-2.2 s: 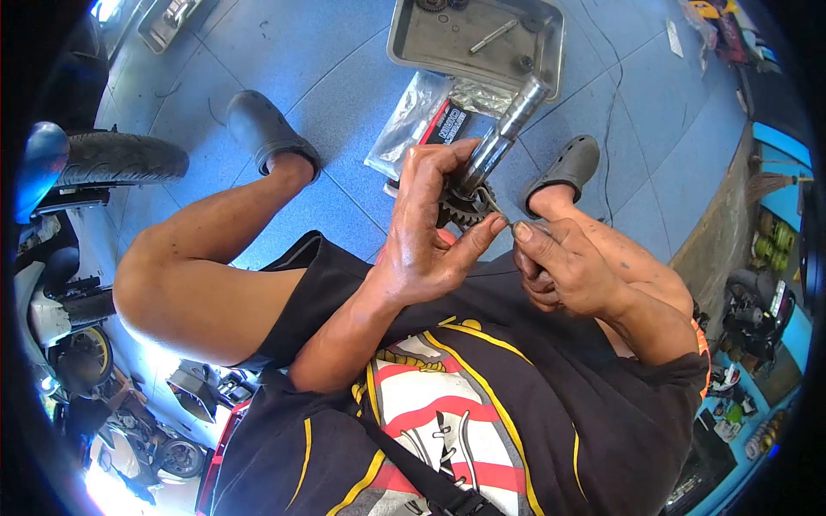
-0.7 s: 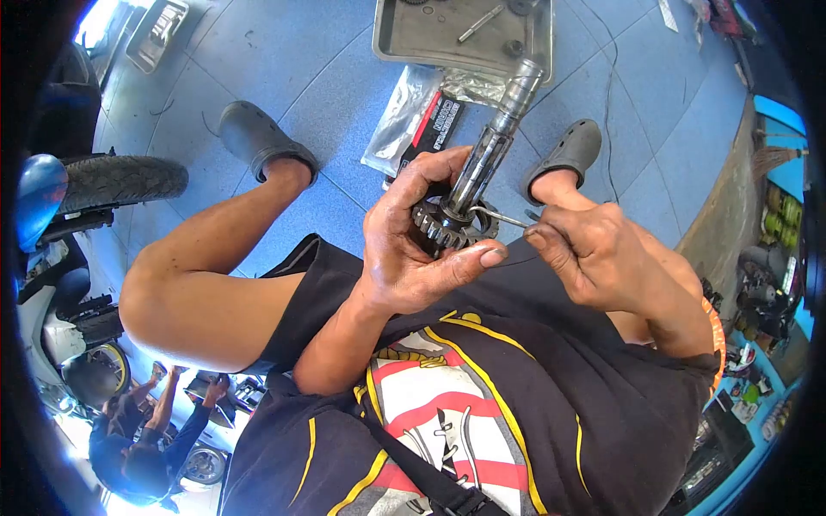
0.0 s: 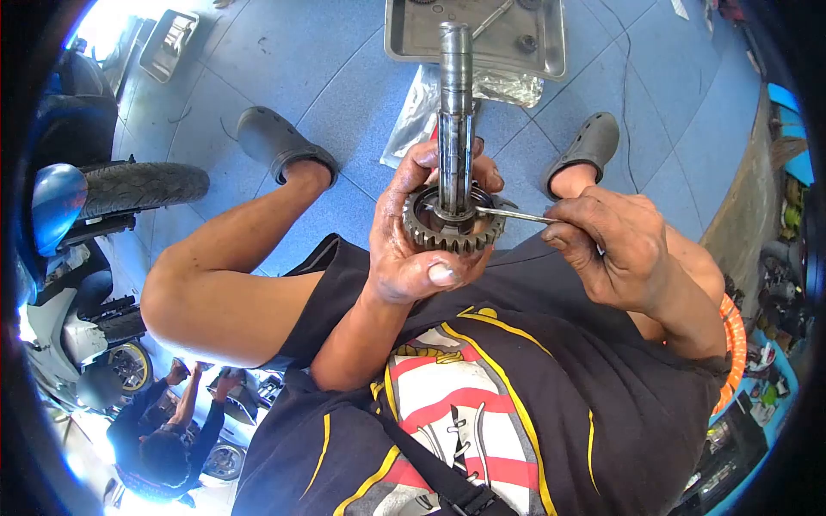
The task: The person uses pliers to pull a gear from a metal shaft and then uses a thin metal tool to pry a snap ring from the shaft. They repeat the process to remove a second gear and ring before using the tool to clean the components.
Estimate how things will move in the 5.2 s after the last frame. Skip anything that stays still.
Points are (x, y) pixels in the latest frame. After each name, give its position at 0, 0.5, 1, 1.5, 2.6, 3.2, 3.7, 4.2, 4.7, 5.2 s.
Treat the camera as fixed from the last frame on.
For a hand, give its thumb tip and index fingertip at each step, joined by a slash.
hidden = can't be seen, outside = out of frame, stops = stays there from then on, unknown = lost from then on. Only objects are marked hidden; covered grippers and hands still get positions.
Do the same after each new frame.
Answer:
steel shaft with gear: (454, 174) (462, 178) (454, 181) (446, 183) (480, 199) (485, 207) (489, 217) (466, 183) (462, 189) (456, 191)
thin hooked pick tool: (529, 217) (526, 228) (528, 213) (511, 231) (518, 235) (521, 241) (532, 242) (518, 226) (504, 234) (499, 242)
left hand: (442, 273)/(451, 134) (473, 277)/(453, 136) (473, 283)/(452, 142) (449, 295)/(457, 135) (487, 283)/(479, 177) (482, 290)/(489, 187) (481, 270)/(487, 191) (483, 274)/(462, 153) (494, 261)/(469, 172) (480, 263)/(449, 173)
right hand: (550, 231)/(563, 219) (553, 236)/(560, 221) (545, 240)/(556, 230) (537, 250)/(546, 251) (541, 249)/(560, 264) (545, 250)/(570, 268) (558, 256)/(586, 262) (543, 247)/(555, 245) (527, 249)/(542, 247) (525, 271)/(527, 246)

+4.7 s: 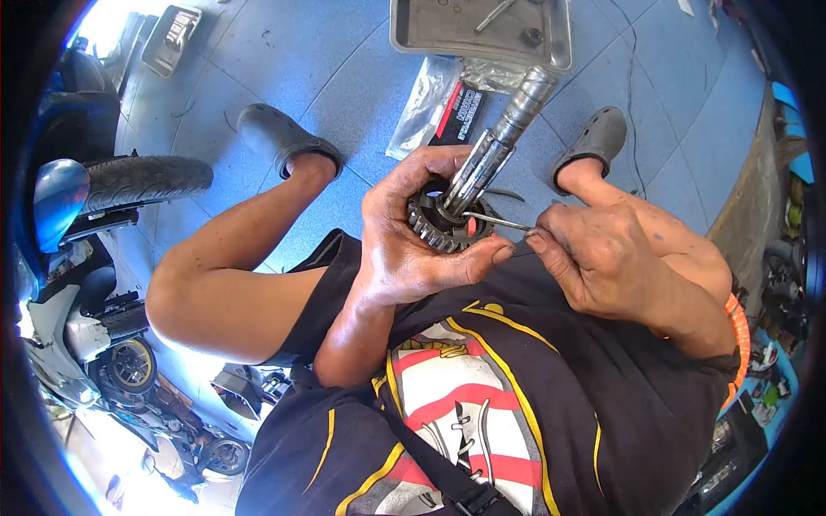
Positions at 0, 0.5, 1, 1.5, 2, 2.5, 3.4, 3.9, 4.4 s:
steel shaft with gear: (472, 178) (466, 180) (433, 187) (411, 212) (398, 225) (398, 234) (419, 187) (409, 159) (374, 118)
thin hooked pick tool: (514, 226) (510, 233) (506, 246) (504, 250) (502, 245) (498, 245) (514, 221) (541, 143) (516, 140)
left hand: (505, 253)/(480, 161) (490, 254)/(459, 162) (474, 245)/(425, 167) (474, 256)/(407, 173) (464, 272)/(400, 180) (458, 276)/(407, 189) (371, 211)/(421, 160) (358, 210)/(414, 148) (299, 120)/(385, 99)
right hand: (538, 241)/(553, 239) (536, 264)/(538, 238) (521, 281)/(532, 245) (523, 273)/(555, 276) (524, 247)/(539, 305) (519, 246)/(543, 301) (552, 244)/(576, 235) (558, 154)/(561, 150) (540, 195)/(540, 192)

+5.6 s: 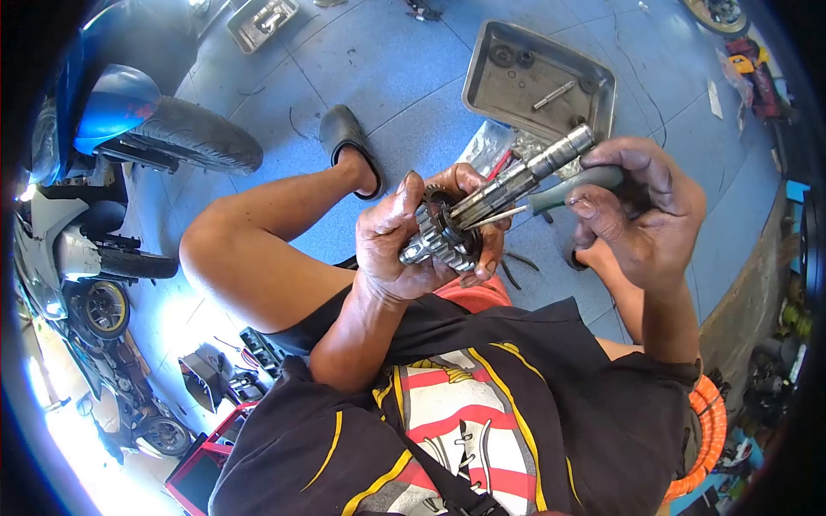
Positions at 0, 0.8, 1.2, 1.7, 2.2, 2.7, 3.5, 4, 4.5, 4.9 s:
steel shaft with gear: (484, 204) (498, 165) (465, 145) (447, 148) (441, 144) (418, 130) (409, 131) (422, 140) (435, 139) (433, 137)
green-handled screwdriver: (549, 200) (578, 205) (502, 206) (434, 204) (419, 192) (412, 212) (409, 220) (394, 221) (402, 220) (401, 223)
dark-handled snap ring pliers: (511, 262) (511, 262) (511, 262) (511, 262) (504, 258) (524, 239) (493, 209) (551, 219) (514, 231) (541, 238)
left hand: (383, 177)/(480, 187) (475, 188)/(502, 139) (490, 179)/(489, 145) (429, 151)/(441, 181) (424, 148)/(429, 176) (407, 143)/(430, 127) (429, 165)/(423, 126) (400, 177)/(404, 194) stops
right hand: (583, 198)/(593, 155) (541, 216)/(561, 192) (488, 235)/(527, 212) (484, 283)/(513, 226) (515, 276)/(519, 252) (511, 244)/(516, 244) (417, 268)/(451, 248) (536, 249)/(570, 234) (533, 301)/(520, 264) (522, 325)/(524, 280)

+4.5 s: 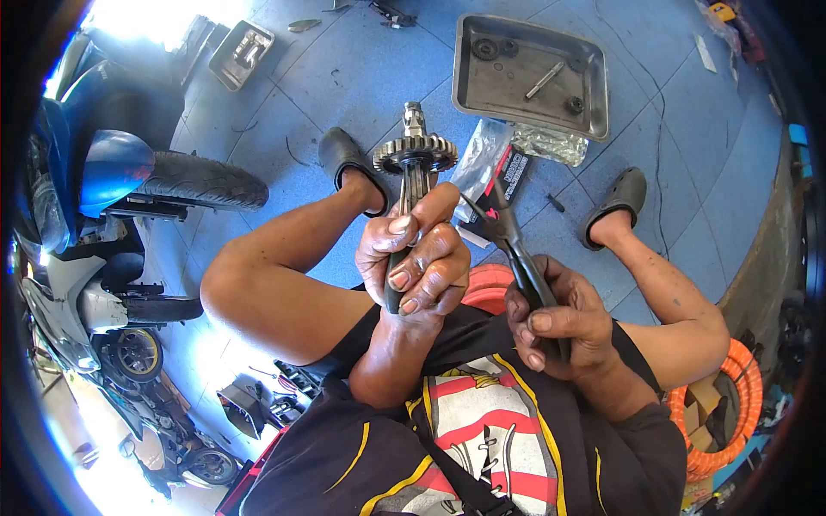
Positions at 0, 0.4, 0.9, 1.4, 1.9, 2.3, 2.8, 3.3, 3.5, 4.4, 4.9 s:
steel shaft with gear: (416, 172) (413, 170) (415, 180) (515, 223) (548, 223) (556, 225) (535, 196) (465, 170) (459, 167) (453, 161) (456, 159)
green-handled screwdriver: (398, 258) (397, 260) (405, 274) (471, 307) (508, 297) (512, 298) (520, 251) hidden hidden hidden hidden
dark-handled snap ring pliers: (514, 245) (543, 247) (499, 251) (594, 142) (612, 176) (617, 172) (607, 137) (514, 230) (509, 223) (498, 223) (500, 223)
left hand: (392, 216)/(400, 233) (389, 221)/(399, 232) (419, 250)/(428, 146) (525, 277)/(534, 218) (550, 248)/(545, 254) (558, 255)/(551, 263) (522, 207)/(521, 267) (436, 179)/(484, 250) (434, 179)/(483, 258) (430, 180)/(506, 203) (435, 179)/(510, 200)
right hand: (539, 316)/(524, 278) (533, 337)/(529, 294) (540, 317)/(512, 285) (535, 234)/(560, 182) (565, 229)/(587, 220) (564, 232)/(588, 223) (563, 219)/(578, 204) (537, 317)/(543, 252) (531, 313)/(536, 247) (523, 313)/(528, 240) (521, 318)/(527, 242)

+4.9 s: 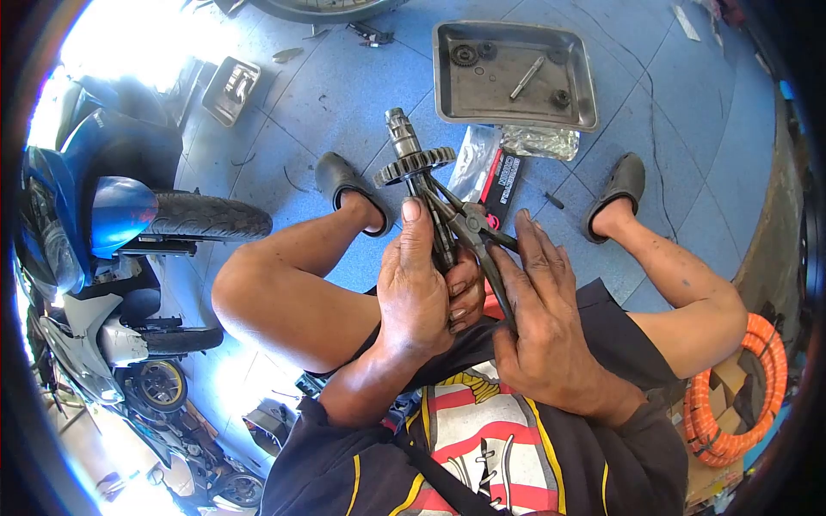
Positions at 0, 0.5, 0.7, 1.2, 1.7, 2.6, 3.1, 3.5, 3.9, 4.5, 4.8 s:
steel shaft with gear: (418, 178) (420, 176) (421, 179) (418, 179) (420, 181) (418, 188) (414, 186) (418, 186) (382, 188) (392, 181) (395, 183)
dark-handled snap ring pliers: (479, 232) (479, 233) (475, 237) (475, 241) (476, 247) (470, 251) (469, 252) (477, 249) (509, 260) (435, 278) (436, 277)
left hand: (398, 201)/(481, 210) (402, 201)/(481, 211) (406, 203)/(480, 214) (422, 207)/(479, 220) (427, 210)/(475, 229) (423, 216)/(467, 238) (405, 212)/(472, 227) (398, 207)/(480, 221) (351, 210)/(431, 230) (362, 224)/(457, 252) (374, 218)/(451, 258)
right hand: (507, 325)/(502, 250) (507, 324)/(500, 248) (507, 324)/(498, 250) (509, 344)/(492, 251) (514, 337)/(493, 253) (494, 337)/(490, 261) (503, 351)/(486, 266) (518, 346)/(507, 278) (578, 394)/(509, 299) (531, 412)/(419, 327) (517, 419)/(421, 327)

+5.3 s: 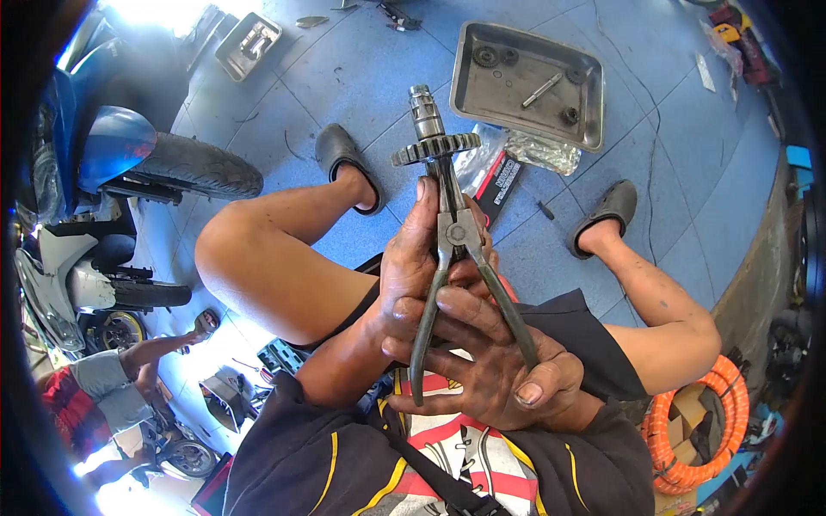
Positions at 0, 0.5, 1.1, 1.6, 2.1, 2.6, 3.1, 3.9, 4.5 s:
dark-handled snap ring pliers: (460, 248) (458, 246) (457, 243) (454, 241) (453, 243) (449, 255) (455, 246) (441, 244) (432, 254)
left hand: (412, 181)/(471, 232) (413, 180)/(468, 233) (414, 180)/(460, 236) (408, 180)/(459, 236) (412, 188)/(467, 230) (410, 192)/(460, 245) (397, 186)/(462, 232) (399, 176)/(461, 224) (394, 175)/(455, 236)

